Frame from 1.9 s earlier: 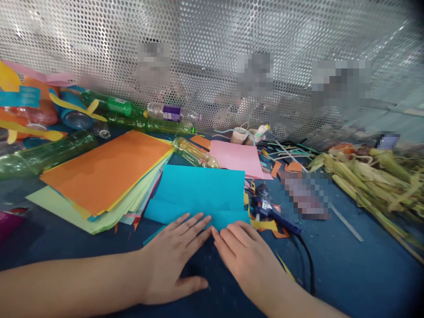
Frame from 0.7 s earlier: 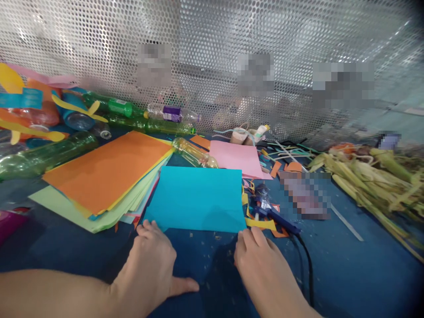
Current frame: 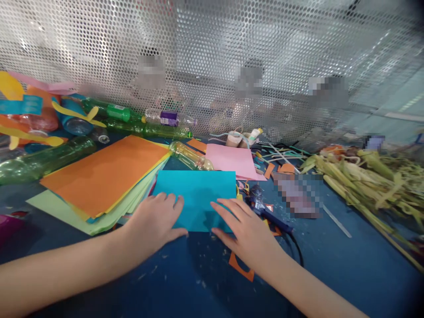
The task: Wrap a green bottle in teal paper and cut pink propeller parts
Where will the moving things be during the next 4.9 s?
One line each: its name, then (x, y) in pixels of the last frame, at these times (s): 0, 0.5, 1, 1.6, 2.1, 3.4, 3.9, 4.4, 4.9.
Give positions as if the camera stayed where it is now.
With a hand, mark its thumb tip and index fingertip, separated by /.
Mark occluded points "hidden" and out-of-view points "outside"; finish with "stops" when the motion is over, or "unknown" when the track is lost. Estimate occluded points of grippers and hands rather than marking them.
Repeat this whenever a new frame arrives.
teal paper sheet: (196, 200) (193, 198) (211, 182) (212, 183) (195, 194) (223, 190) (211, 175) (203, 181) (196, 182)
left hand: (186, 231)/(179, 203) (167, 205)/(180, 192) (189, 143)/(193, 147) (224, 133)/(223, 131) (221, 165)/(224, 162) (209, 127)/(204, 132) (201, 104)/(198, 111) (181, 84)/(181, 86) (169, 76)/(170, 85)
right hand: (218, 225)/(214, 207) (227, 208)/(226, 210) (242, 193)/(240, 198) (235, 145)/(238, 146) (217, 166)/(216, 167) (248, 147)/(234, 149) (254, 141)/(242, 141) (251, 145)/(238, 146) (251, 152)/(243, 157)

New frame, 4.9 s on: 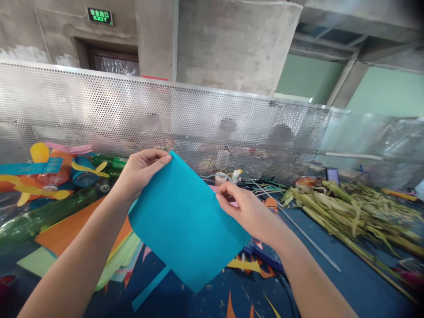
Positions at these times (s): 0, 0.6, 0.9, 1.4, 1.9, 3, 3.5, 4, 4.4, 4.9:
teal paper sheet: (187, 221) (189, 221) (184, 217) (182, 209) (184, 203) (181, 202) (177, 200) (189, 200) (206, 230) (208, 195)
left hand: (171, 158)/(171, 159) (176, 165)/(179, 164) (173, 165)/(172, 169) (172, 162)/(172, 166) (172, 162)/(170, 164) (166, 160)/(164, 160) (161, 158)/(160, 158) (168, 162)/(169, 165) (179, 172)/(189, 171) (177, 185)/(185, 178)
right hand: (220, 197)/(217, 200) (218, 193)/(212, 195) (216, 196)/(212, 201) (220, 193)/(212, 192) (222, 192)/(217, 196) (225, 192)/(221, 196) (230, 189)/(229, 196) (238, 192)/(241, 203) (222, 194)/(206, 189) (222, 184)/(217, 177)

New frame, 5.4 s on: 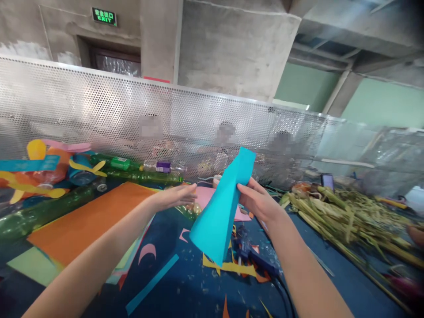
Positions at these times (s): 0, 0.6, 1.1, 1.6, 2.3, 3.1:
teal paper sheet: (221, 212) (201, 199) (188, 198) (186, 197) (181, 191) (179, 189)
red and yellow scissors: (220, 235) (220, 235) (220, 235) (220, 235) (215, 224) (231, 209)
left hand: (194, 184)/(199, 188) (184, 191)/(187, 192) (171, 196)/(173, 196) (168, 195)/(171, 197) (165, 194)/(168, 195) (163, 194)/(165, 195)
right hand: (238, 184)/(233, 177) (225, 184)/(221, 179) (213, 190)/(209, 195) (212, 206)/(216, 213) (211, 220)/(220, 227) (225, 204)/(225, 215)

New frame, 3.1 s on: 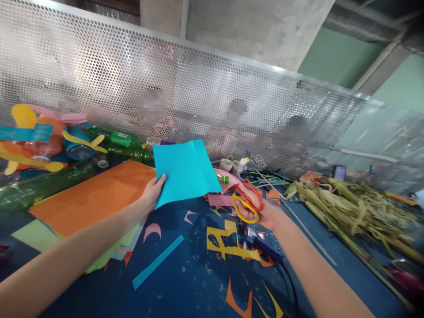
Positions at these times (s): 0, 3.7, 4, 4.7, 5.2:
teal paper sheet: (185, 171) (185, 161) (185, 161) (182, 169) (188, 171)
red and yellow scissors: (244, 198) (224, 219) stops
left hand: (168, 176)/(170, 176) (165, 164)/(169, 166) (165, 163)/(168, 167) (165, 164)/(167, 167) (171, 167)/(172, 171)
right hand: (237, 192)/(235, 203) (216, 226)/(212, 218) (221, 215)/(219, 229) (218, 213)/(219, 227) (222, 210)/(220, 229)

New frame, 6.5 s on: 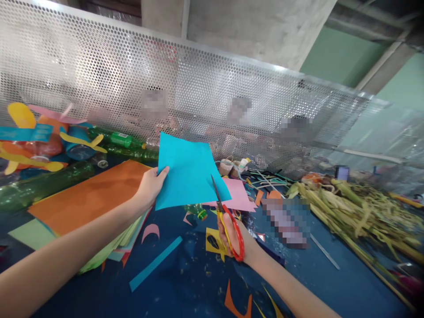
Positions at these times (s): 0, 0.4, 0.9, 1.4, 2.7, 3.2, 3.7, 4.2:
right hand: (221, 213)/(218, 227) (220, 210)/(220, 227) (228, 209)/(220, 227) (227, 210)/(220, 225) (232, 206)/(217, 226) (232, 206)/(220, 223) (232, 207)/(220, 225) (229, 209)/(220, 226)

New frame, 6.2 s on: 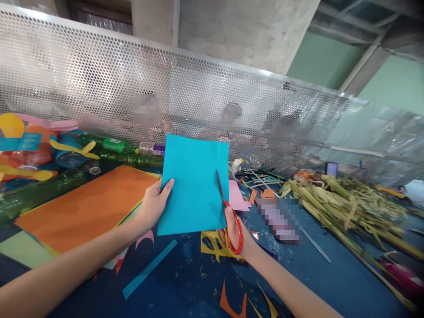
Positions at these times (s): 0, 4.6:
teal paper sheet: (194, 185) (202, 204)
red and yellow scissors: (226, 209) (237, 199)
left hand: (175, 181)/(178, 180) (185, 193)/(189, 193)
right hand: (223, 208)/(222, 227) (234, 200)/(227, 211)

